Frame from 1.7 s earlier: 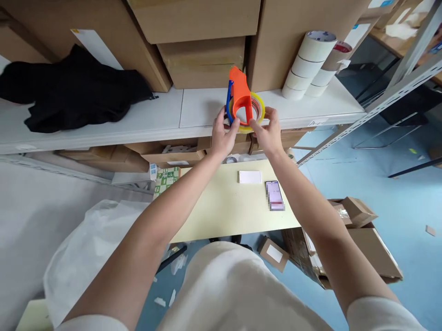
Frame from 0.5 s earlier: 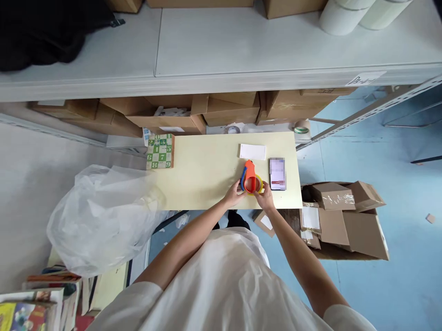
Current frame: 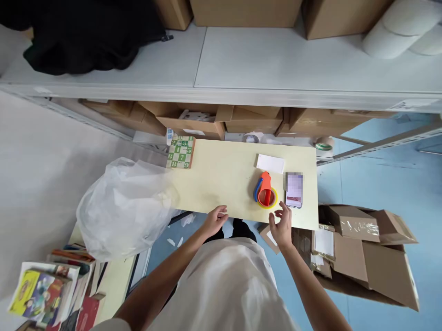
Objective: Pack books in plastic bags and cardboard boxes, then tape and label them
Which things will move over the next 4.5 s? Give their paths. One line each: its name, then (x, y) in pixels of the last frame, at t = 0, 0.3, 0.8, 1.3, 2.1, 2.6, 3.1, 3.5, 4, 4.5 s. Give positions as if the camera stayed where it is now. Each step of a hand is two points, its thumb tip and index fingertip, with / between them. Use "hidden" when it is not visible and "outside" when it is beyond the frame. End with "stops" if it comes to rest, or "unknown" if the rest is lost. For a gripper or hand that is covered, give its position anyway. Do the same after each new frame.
translucent white plastic sleeve: hidden hidden hidden hidden (142, 184) (170, 199) (213, 186) (209, 191) stops
left hand: (229, 215)/(227, 208) (202, 234)/(202, 226) (135, 314)/(139, 295) (106, 323)/(109, 304) (88, 198)/(103, 197) (136, 201)/(143, 199) (158, 180)/(163, 183) (168, 179)/(154, 172) (189, 189)/(181, 175) (171, 155)/(174, 157)
right hand: (272, 214)/(278, 202) (241, 217)/(237, 209) (162, 262)/(162, 256) (118, 251)/(117, 241) unknown

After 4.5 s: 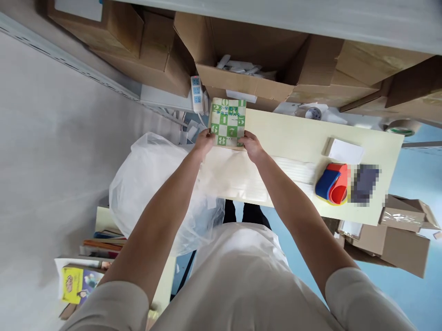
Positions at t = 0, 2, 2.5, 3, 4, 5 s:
green checkered book: (228, 122) (296, 182) (297, 178) (278, 183) (302, 182) (273, 173)
translucent white plastic sleeve: (249, 177) (249, 177) (257, 175) (256, 174) (285, 177) (271, 172)
left hand: (216, 130)/(217, 133) (291, 212)/(290, 191) (306, 194)/(294, 184) unknown
right hand: (237, 132)/(235, 129) (305, 204)/(307, 197) (290, 211)/(296, 198) (280, 197)/(267, 191) (310, 196)/(308, 190) (276, 191)/(281, 182)

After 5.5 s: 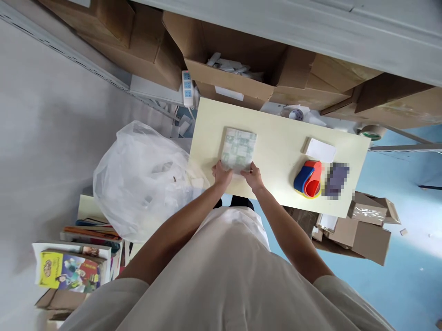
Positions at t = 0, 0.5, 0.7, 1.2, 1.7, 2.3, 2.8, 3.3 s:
green checkered book: (238, 150) (214, 120) stops
translucent white plastic sleeve: (238, 150) (214, 121) stops
brown cardboard box with white labels: (59, 301) (59, 301) (59, 301) (59, 301) (59, 301) (59, 301) (92, 329) outside
left hand: (232, 171)/(223, 162) (205, 144)/(202, 138) (211, 165)/(204, 153) (193, 187)/(193, 180) (178, 242)/(177, 232) outside outside outside
right hand: (242, 172)/(243, 165) (219, 147)/(227, 133) (227, 164)/(237, 151) (234, 197)/(237, 189) (212, 188)/(213, 182) outside/(130, 324) (109, 330)/(104, 322) outside

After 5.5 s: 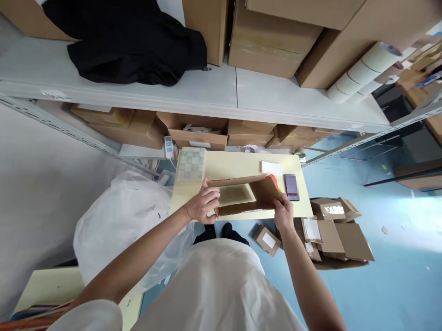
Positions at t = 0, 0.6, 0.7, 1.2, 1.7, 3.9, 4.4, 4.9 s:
orange and blue tape dispenser: (274, 181) (274, 181) (274, 181) (274, 181) (274, 181) (273, 184) (265, 177) (256, 183)
left hand: (214, 214)/(214, 211) (217, 195)/(211, 178) (217, 196)/(213, 178) (230, 204)/(229, 195) (216, 196)/(211, 183) (230, 204)/(229, 186) (232, 205)/(234, 185) (234, 190)/(230, 182)

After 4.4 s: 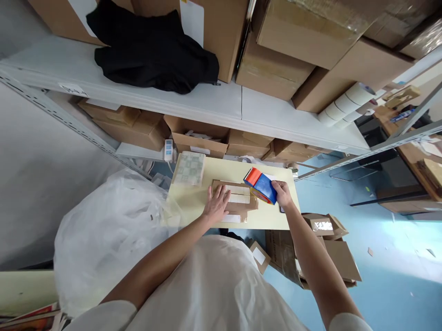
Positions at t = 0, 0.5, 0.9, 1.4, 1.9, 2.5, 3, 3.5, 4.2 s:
orange and blue tape dispenser: (261, 186) (253, 191) (251, 192) (249, 197) (247, 199) (250, 198) (257, 197) (263, 197) (260, 199)
brown cardboard box with white labels: (233, 200) (237, 198) (240, 202) (240, 202) (240, 202) (247, 203) (243, 193) (248, 186) (250, 185)
left hand: (228, 212)/(231, 192) (232, 196)/(227, 188) (234, 188)/(237, 192) (211, 195)/(211, 202) (219, 200)/(219, 202) (230, 217)/(232, 185) (217, 213)/(220, 183) (250, 215)/(246, 188) (252, 210)/(249, 203)
right hand: (271, 180)/(277, 191) (257, 182)/(265, 190) (257, 185)/(265, 192) (254, 191)/(263, 198) stops

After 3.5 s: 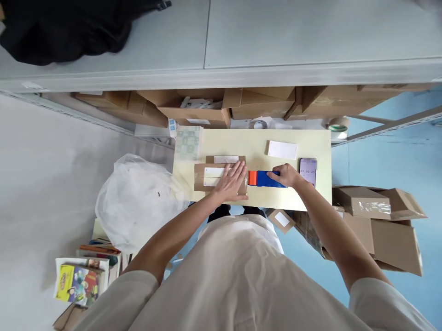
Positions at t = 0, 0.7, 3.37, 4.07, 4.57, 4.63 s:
orange and blue tape dispenser: (265, 178) (261, 180) (281, 187) stops
brown cardboard box with white labels: (221, 177) (227, 174) (211, 204) stops
left hand: (246, 199)/(244, 167) (250, 193)/(249, 184) (214, 187)/(205, 171) (196, 184)/(196, 169) (208, 193)/(201, 183) (210, 198)/(202, 181)
right hand: (268, 173)/(279, 180) (260, 179)/(268, 182) (240, 193)/(257, 178) (266, 193)/(264, 178) (245, 199)/(257, 194) (243, 203)/(256, 190)

